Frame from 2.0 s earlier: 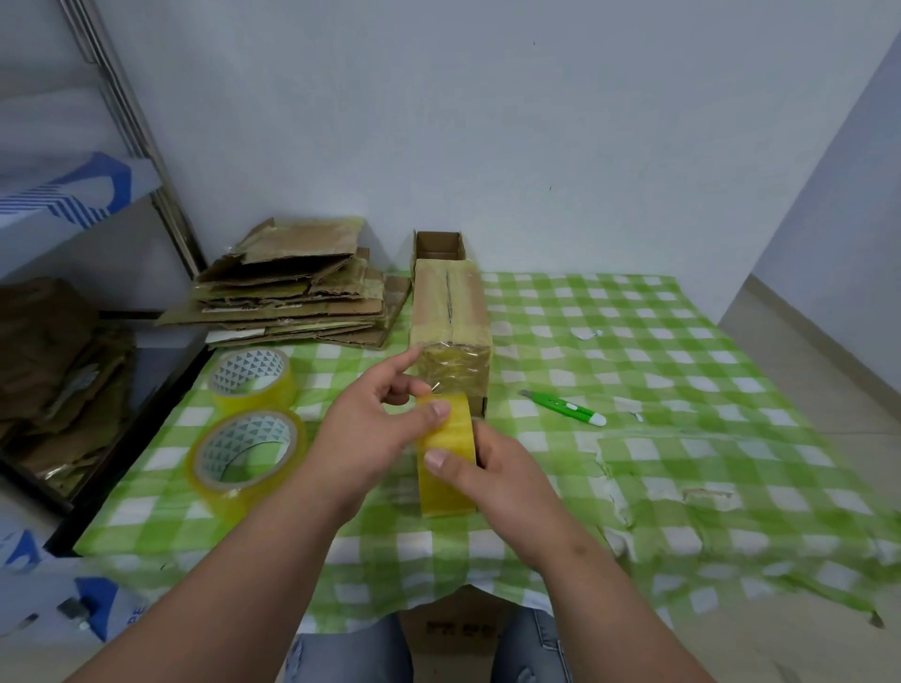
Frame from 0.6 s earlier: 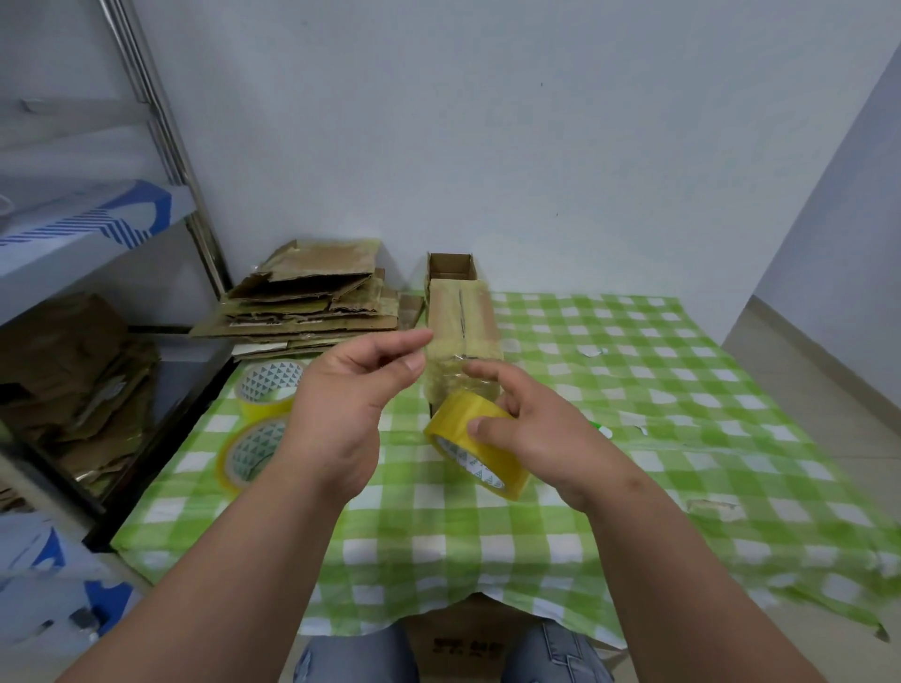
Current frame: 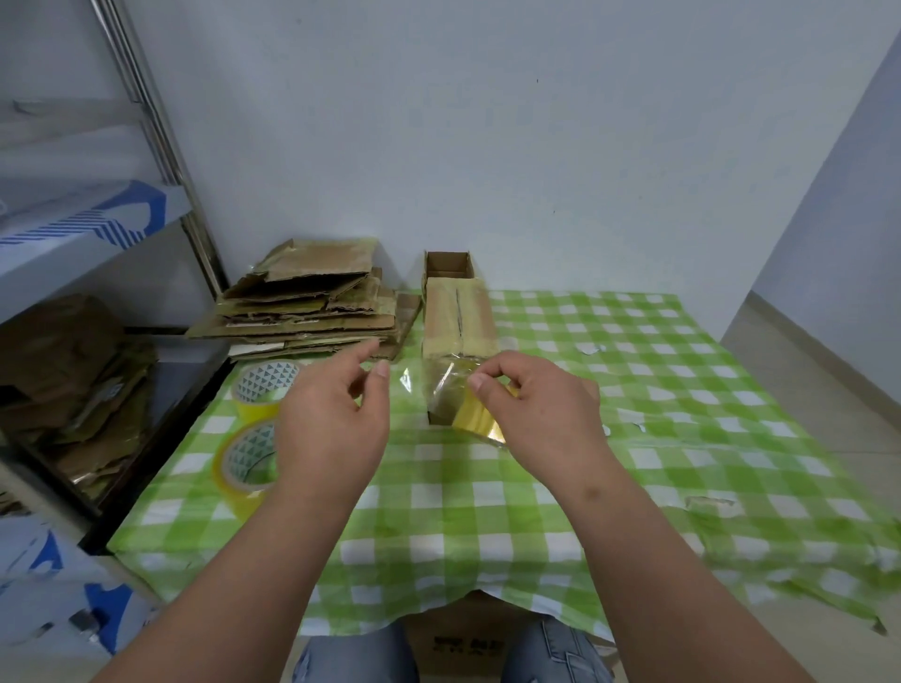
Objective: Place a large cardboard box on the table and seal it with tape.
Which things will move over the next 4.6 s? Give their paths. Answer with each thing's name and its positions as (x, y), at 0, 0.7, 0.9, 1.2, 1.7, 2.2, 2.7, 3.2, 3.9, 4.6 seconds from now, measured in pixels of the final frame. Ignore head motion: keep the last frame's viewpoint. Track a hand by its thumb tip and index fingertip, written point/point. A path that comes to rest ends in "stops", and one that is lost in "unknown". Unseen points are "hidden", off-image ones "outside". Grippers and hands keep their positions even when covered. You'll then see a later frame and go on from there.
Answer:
yellow tape roll: (483, 414) (491, 420) (491, 456) (502, 454) (550, 380) (570, 366) (560, 391) (538, 393) (528, 396) (520, 399)
left hand: (379, 356)/(378, 330) (426, 391)/(418, 401) (409, 380)/(407, 387) (399, 370)/(389, 377) (401, 329)/(394, 339) (399, 334)/(402, 329) (402, 366)/(403, 362) (416, 359)/(415, 369) (417, 360)/(429, 343) (429, 362)/(436, 332)
right hand: (479, 364)/(475, 384) (469, 380)/(470, 393) (450, 430)/(455, 385) (515, 435)/(491, 419) (554, 339)/(555, 362) (542, 323)/(549, 344) (529, 346)/(555, 355) (500, 350)/(510, 349) (492, 358)/(496, 368) (479, 361)/(499, 376)

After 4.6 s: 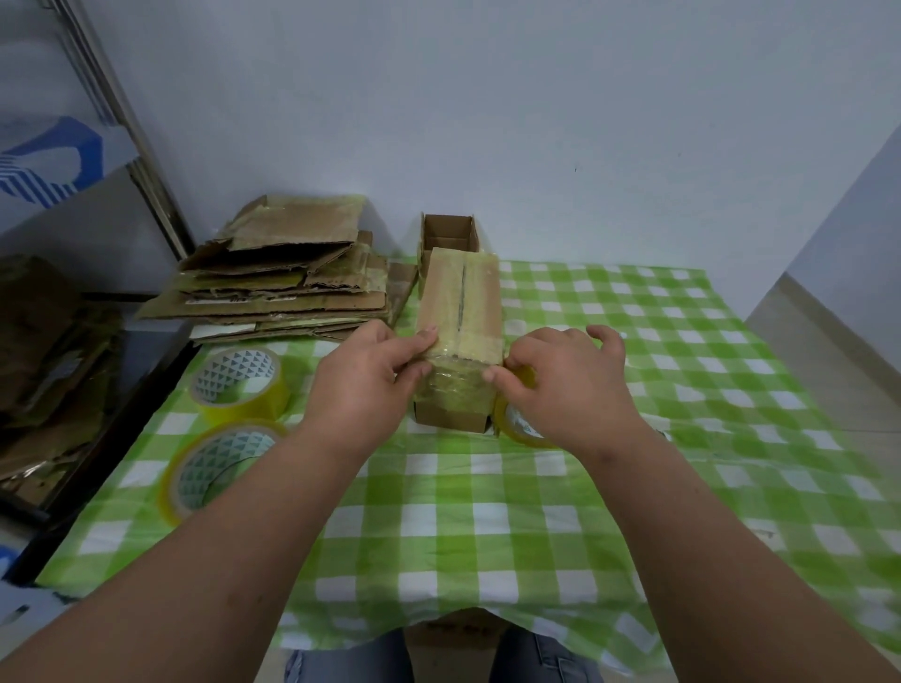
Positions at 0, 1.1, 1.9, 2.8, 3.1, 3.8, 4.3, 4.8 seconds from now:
taped cardboard box: (459, 338) (458, 338) (490, 339) (496, 345) (494, 346) (498, 347) (498, 337) (498, 337)
yellow tape roll: (532, 410) (531, 412) (508, 431) (451, 462) stops
green utility knife: (600, 427) (600, 427) (600, 427) (600, 427) (600, 427) (600, 427) (577, 427) (505, 378)
left hand: (424, 360)/(434, 323) (438, 357)/(435, 322) (402, 324)/(420, 304) (433, 344)/(431, 302) (426, 338)/(418, 291) (390, 361)/(394, 297) (431, 386)/(428, 399) (435, 397)/(437, 393)
right hand: (484, 363)/(508, 379) (478, 364)/(521, 384) (491, 407)/(486, 364) (455, 447)/(444, 434) (454, 461)/(444, 432) (465, 464)/(452, 451) (600, 443)/(585, 409) (509, 378)/(498, 363)

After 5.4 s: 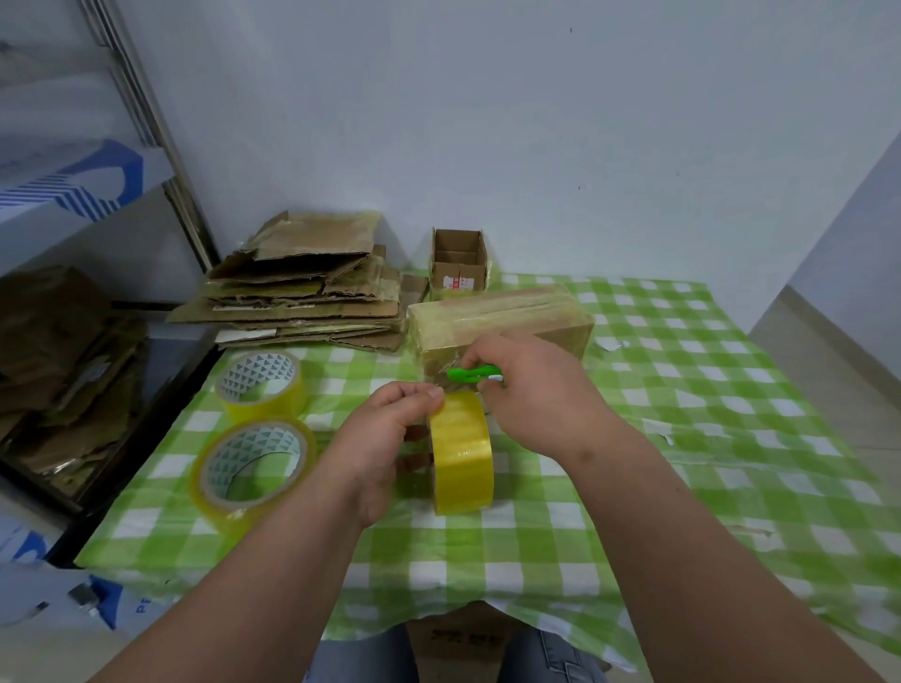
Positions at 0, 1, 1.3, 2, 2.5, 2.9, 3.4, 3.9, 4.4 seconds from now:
yellow tape roll: (460, 452) (460, 448) (456, 447) (453, 450) (459, 451) (458, 457) (466, 433) (483, 421) (565, 391)
green utility knife: (479, 373) (460, 373) (515, 388) hidden hidden hidden (512, 414) stops
left hand: (444, 391)/(444, 393) (442, 387)/(443, 394) (437, 389)/(445, 393) (435, 391)/(441, 398) (442, 383)/(424, 382) (445, 349)/(445, 310) (442, 368)/(447, 320) (417, 362)/(440, 319) (420, 340)/(444, 317)
right hand: (483, 378)/(457, 362) (484, 364)/(446, 350) (529, 390)/(504, 375) (456, 369)/(444, 393) (441, 390)/(445, 391) (444, 389)/(447, 392) (471, 369)/(472, 376) (499, 364)/(500, 366) (577, 335)/(589, 332)

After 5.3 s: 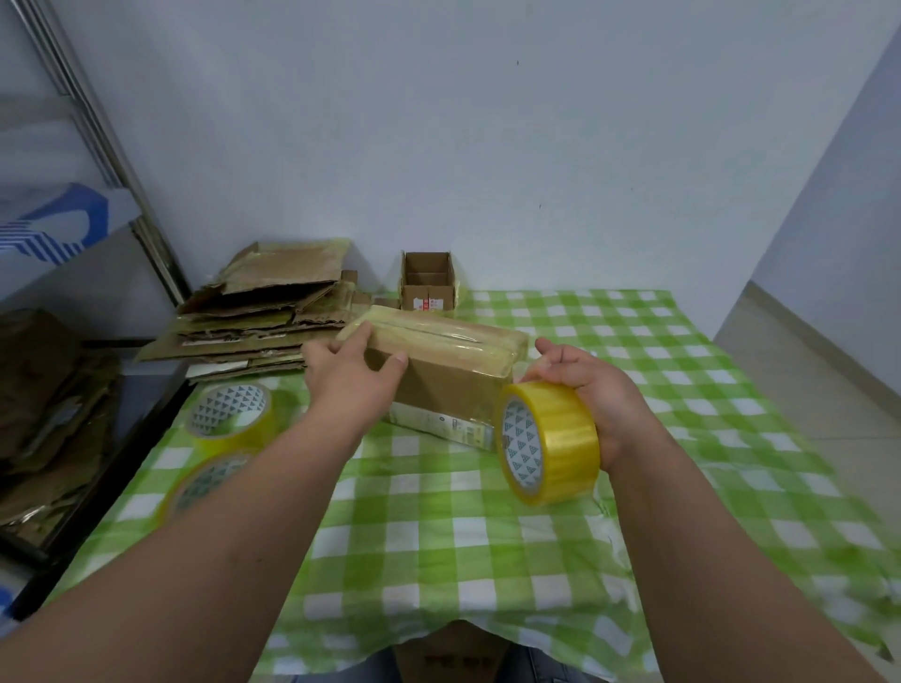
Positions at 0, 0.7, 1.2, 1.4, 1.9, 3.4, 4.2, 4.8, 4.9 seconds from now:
taped cardboard box: (434, 376) (399, 405) (414, 422) stops
yellow tape roll: (546, 442) (522, 521) (525, 511) (515, 518) (500, 535) (545, 496) (521, 499) (510, 509) (507, 509)
left hand: (400, 344)/(364, 319) (396, 377)/(368, 338) (421, 348)/(419, 366) (498, 430)/(474, 427) (477, 432)/(463, 454) (299, 399)/(289, 422) (332, 439)/(322, 453) (352, 434)/(325, 426) (349, 438)/(350, 419)
right hand: (526, 377)/(530, 374) (491, 442)/(497, 439) (479, 427)/(490, 429) (474, 426)/(484, 430) (485, 429)/(474, 416) (521, 421)/(547, 456) (497, 445)/(503, 459) (480, 437)/(475, 463) (472, 441)/(463, 464)

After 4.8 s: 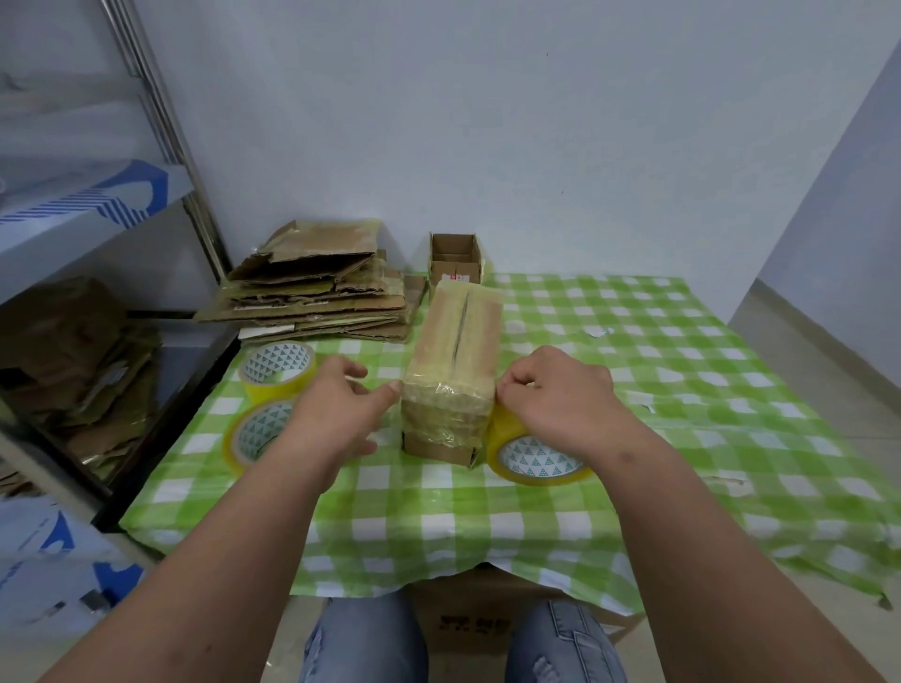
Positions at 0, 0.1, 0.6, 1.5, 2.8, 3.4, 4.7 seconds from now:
taped cardboard box: (452, 370) (452, 370) (452, 371) (461, 368) (461, 370) (471, 350) (482, 340)
yellow tape roll: (539, 444) (537, 442) (539, 442) (549, 442) (554, 438) (471, 434) (437, 436)
left hand: (396, 378)/(371, 371) (394, 381)/(396, 362) (406, 397)/(413, 371) (431, 390)/(439, 353) (432, 390)/(436, 358) (422, 343)/(410, 319) (427, 332)/(423, 300)
right hand: (513, 380)/(507, 405) (506, 383)/(497, 405) (492, 406)/(499, 407) (499, 394)/(520, 402) (506, 405)/(515, 400) (456, 407)/(458, 377) (436, 431)/(426, 418)

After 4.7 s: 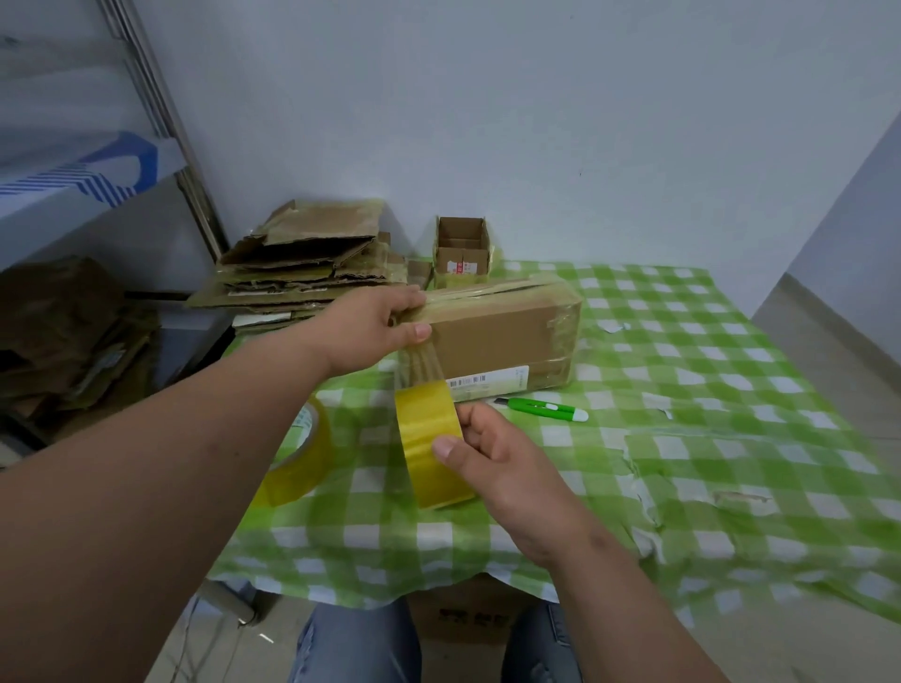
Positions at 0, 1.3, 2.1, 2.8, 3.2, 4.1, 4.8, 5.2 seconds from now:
taped cardboard box: (489, 338) (498, 332) (498, 332) (498, 332) (498, 332) (498, 332) (498, 332) (513, 335)
green utility knife: (542, 408) (533, 408) (496, 359) (444, 359) (434, 359) (490, 403) hidden hidden
left hand: (428, 328)/(425, 291) (430, 378)/(419, 388) (429, 389)/(420, 391) (424, 387)/(417, 388) (427, 386)/(418, 390) (412, 390)/(409, 390) (428, 382)/(422, 389) (453, 347)/(457, 309)
right hand: (434, 440)/(424, 425) (545, 410)/(534, 390) (510, 361)/(490, 343) (463, 356)/(438, 342) (462, 348)/(442, 355) (506, 383)/(494, 384) (437, 381)/(434, 386) (447, 387)/(451, 391)

